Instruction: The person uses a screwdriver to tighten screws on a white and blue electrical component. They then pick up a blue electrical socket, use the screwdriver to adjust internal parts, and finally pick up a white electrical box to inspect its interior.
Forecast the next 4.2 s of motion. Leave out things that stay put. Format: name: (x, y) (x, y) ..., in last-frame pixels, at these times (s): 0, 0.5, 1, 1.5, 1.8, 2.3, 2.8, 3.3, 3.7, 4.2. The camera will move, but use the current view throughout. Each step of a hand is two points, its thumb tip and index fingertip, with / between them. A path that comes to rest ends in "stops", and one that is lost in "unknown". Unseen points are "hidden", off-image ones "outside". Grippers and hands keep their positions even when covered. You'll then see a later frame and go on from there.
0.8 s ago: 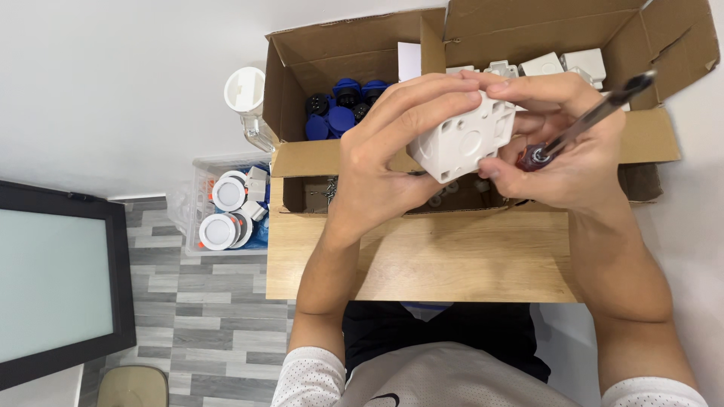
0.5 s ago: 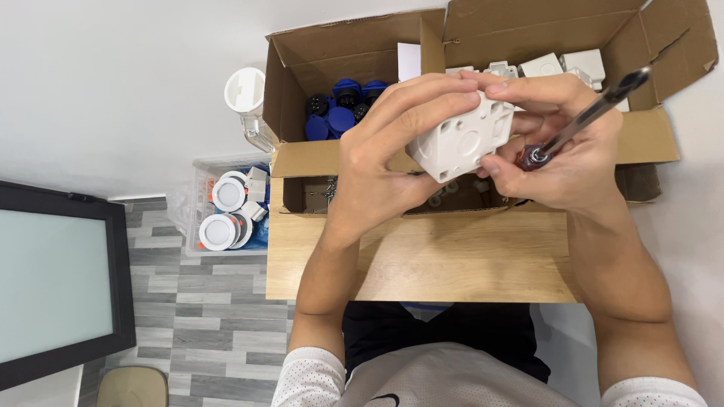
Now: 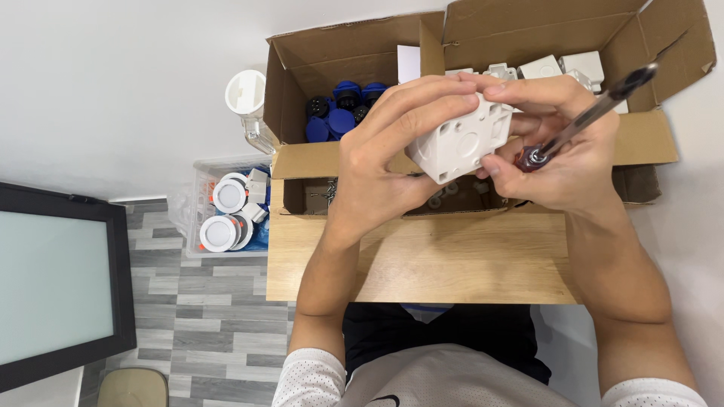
white plastic electrical box: (460, 138) (460, 138) (461, 137) (474, 138) (486, 136) (490, 140) (490, 140) (490, 141) (489, 138) (476, 122)
screwdriver with purple and orange handle: (560, 140) (561, 137) (561, 134) (560, 121) (559, 114) (571, 115) (573, 114) (576, 113) (574, 112) (537, 117)
left hand: (463, 140)/(473, 104) (453, 140)/(474, 104) (465, 138)/(474, 104) (468, 132)/(493, 108) (478, 123)/(503, 107) (467, 123)/(508, 112) (467, 123)/(509, 112) (470, 124)/(509, 112) (464, 127)/(510, 111) (478, 126)/(489, 86)
right hand: (479, 160)/(496, 100) (481, 160)/(496, 100) (480, 158)/(497, 101) (502, 135)/(503, 95) (501, 133)/(508, 95) (499, 138)/(513, 98) (497, 134)/(515, 102) (499, 136)/(517, 104) (497, 138)/(518, 105) (467, 156)/(492, 78)

